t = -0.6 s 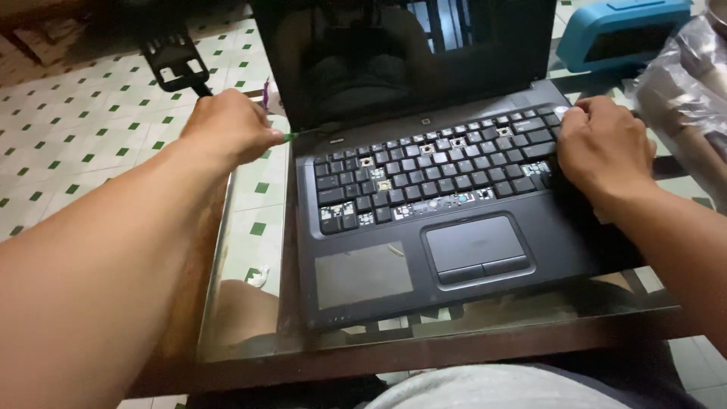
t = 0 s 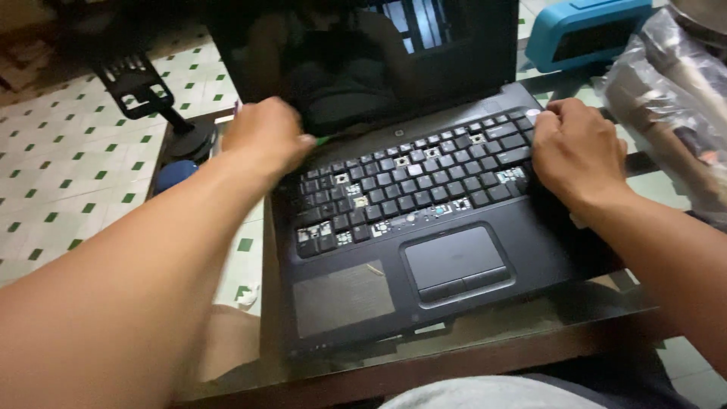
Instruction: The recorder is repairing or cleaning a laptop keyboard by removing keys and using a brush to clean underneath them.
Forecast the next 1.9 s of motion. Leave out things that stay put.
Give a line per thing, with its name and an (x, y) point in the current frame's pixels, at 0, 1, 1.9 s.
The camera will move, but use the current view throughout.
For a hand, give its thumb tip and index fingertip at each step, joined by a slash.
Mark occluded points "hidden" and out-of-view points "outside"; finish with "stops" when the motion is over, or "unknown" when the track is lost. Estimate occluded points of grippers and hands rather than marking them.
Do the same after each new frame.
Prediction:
green-handled toothbrush: (325, 140) (482, 90) (339, 126)
left hand: (308, 144)/(291, 137) (476, 88)/(458, 81) (322, 129)/(315, 125)

